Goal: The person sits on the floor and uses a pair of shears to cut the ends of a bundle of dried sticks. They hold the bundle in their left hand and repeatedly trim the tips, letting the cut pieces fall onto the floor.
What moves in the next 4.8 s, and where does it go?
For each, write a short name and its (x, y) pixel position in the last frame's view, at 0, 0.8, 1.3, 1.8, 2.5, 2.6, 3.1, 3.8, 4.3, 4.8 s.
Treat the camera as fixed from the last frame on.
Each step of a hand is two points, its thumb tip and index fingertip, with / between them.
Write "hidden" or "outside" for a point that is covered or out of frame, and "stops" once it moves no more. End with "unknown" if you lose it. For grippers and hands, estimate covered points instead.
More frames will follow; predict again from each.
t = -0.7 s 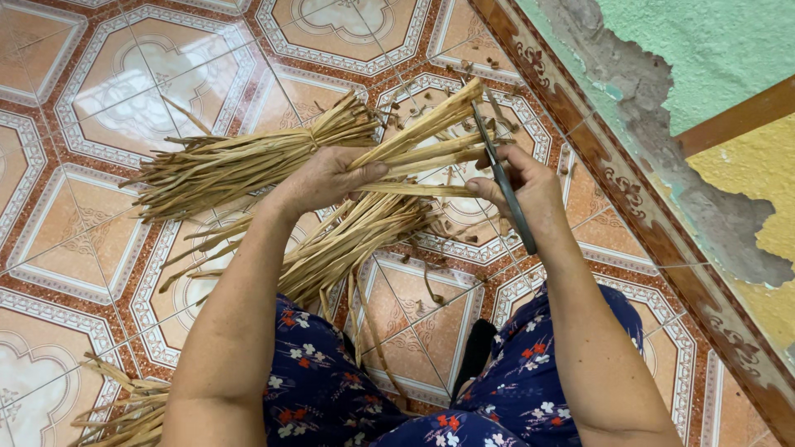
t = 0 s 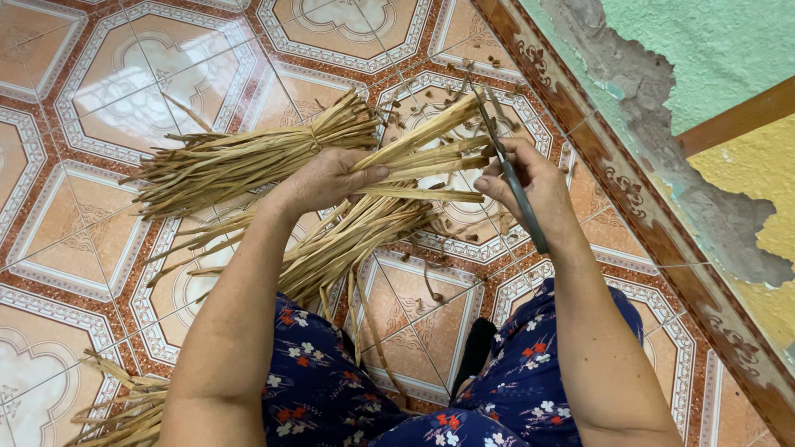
metal shears with dark handles: (507, 168) (547, 135) (525, 144) (533, 140) (517, 147) (502, 159) (532, 132) (489, 157) (557, 128) (438, 177)
small bundle of dried sticks: (348, 178) (334, 157) (335, 164) (351, 178) (356, 179) (355, 174) (214, 95) (463, 233) (511, 174) (417, 167)
left hand: (388, 174)/(387, 182) (368, 149)/(369, 168) (372, 176)/(368, 176) (388, 198)/(383, 189) (387, 201)/(383, 192) (391, 190)/(386, 189) (150, 61)/(179, 52) (505, 277)/(509, 263) (423, 220)/(503, 208) (417, 139)/(431, 131)
right hand: (475, 185)/(488, 153) (515, 141)/(521, 131) (494, 158)/(507, 134) (490, 157)/(506, 129) (475, 166)/(491, 130) (464, 177)/(480, 138) (506, 139)/(509, 122) (471, 152)/(444, 155) (511, 139)/(522, 114) (412, 200)/(427, 170)

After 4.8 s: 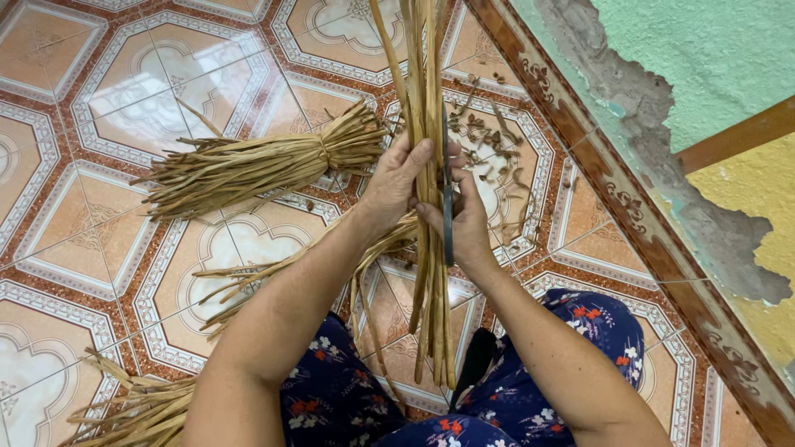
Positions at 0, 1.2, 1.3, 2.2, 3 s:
metal shears with dark handles: (446, 184) (525, 171) (520, 169) (528, 165) (517, 172)
small bundle of dried sticks: (426, 174) (364, 164) (364, 164) (354, 162) (352, 173)
left hand: (427, 147)/(440, 139) (375, 167)/(378, 175) (379, 171)/(380, 179) (367, 169)/(369, 178) (374, 178)/(368, 190)
right hand: (420, 205)/(435, 177) (494, 186)/(515, 145) (493, 187)/(513, 149) (503, 178)/(516, 149) (489, 191)/(501, 164)

